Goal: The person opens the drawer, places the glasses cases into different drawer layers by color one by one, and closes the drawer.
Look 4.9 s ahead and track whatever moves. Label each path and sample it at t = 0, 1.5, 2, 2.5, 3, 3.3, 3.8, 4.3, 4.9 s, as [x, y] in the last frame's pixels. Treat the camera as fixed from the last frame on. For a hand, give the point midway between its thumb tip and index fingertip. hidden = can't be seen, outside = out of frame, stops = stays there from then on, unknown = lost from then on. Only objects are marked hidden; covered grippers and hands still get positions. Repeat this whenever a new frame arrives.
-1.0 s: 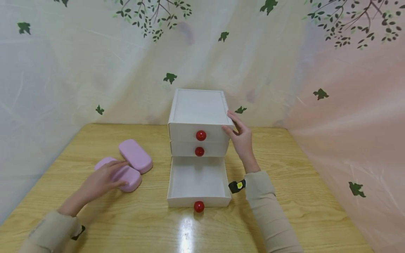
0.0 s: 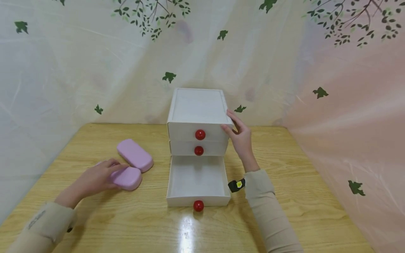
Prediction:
pink glasses case: [119, 175] [117, 183] [121, 180] [130, 178] [147, 177] [158, 176] [175, 175] [184, 174] [195, 173]
left hand: [125, 178] [121, 185] [125, 181] [135, 181] [151, 180] [161, 180] [178, 179] [187, 177] [198, 176]

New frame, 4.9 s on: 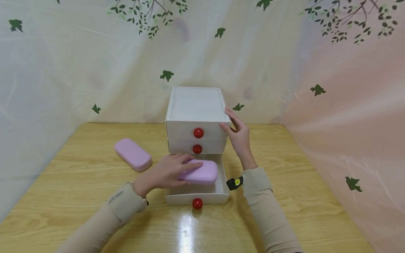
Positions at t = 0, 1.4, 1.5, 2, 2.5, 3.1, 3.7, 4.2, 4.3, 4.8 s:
left hand: [197, 174] [202, 179] [202, 179] [202, 172] [201, 168] [201, 165] [200, 164] [196, 166] stops

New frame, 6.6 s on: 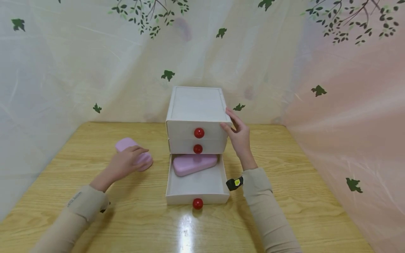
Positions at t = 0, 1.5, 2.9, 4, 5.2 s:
pink glasses case: [134, 154] [134, 158] [137, 170] [150, 163] [193, 168]
left hand: [148, 157] [144, 160] [140, 171] [155, 166] [197, 173]

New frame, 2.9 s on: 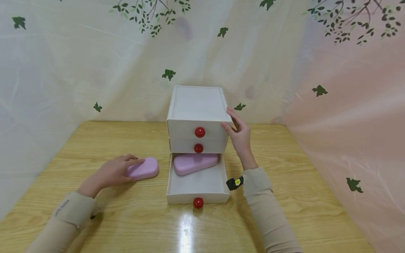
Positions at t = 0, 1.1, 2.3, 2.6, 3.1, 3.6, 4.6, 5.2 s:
pink glasses case: [137, 169] [150, 162] [193, 167] [197, 169] [198, 175] stops
left hand: [141, 170] [155, 166] [198, 172] [203, 174] [204, 179] [204, 182] [205, 177] [204, 175]

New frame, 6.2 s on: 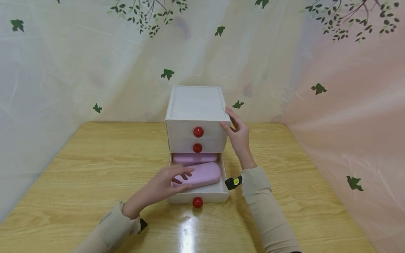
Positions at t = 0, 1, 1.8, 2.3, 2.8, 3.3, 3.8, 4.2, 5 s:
white drawer with red knob: [197, 196] [197, 196] [197, 196] [197, 196] [197, 196] [197, 196] [197, 192] [196, 187] [196, 182]
left hand: [193, 179] [190, 203] [192, 206] [194, 208] [196, 210] [197, 207] [197, 202] [196, 195] [197, 188]

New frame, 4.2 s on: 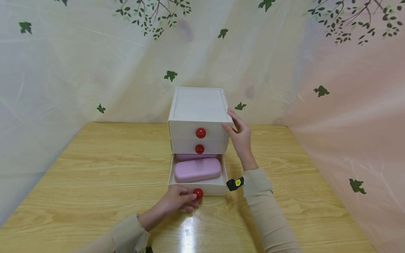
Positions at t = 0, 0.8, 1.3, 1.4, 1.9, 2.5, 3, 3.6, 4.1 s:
white drawer with red knob: [198, 188] [198, 183] [198, 177] [197, 176] [198, 172] [198, 168] [198, 164] [198, 160] [198, 159]
left hand: [198, 196] [199, 189] [198, 184] [197, 182] [198, 177] [197, 173] [198, 169] [198, 166] [198, 165]

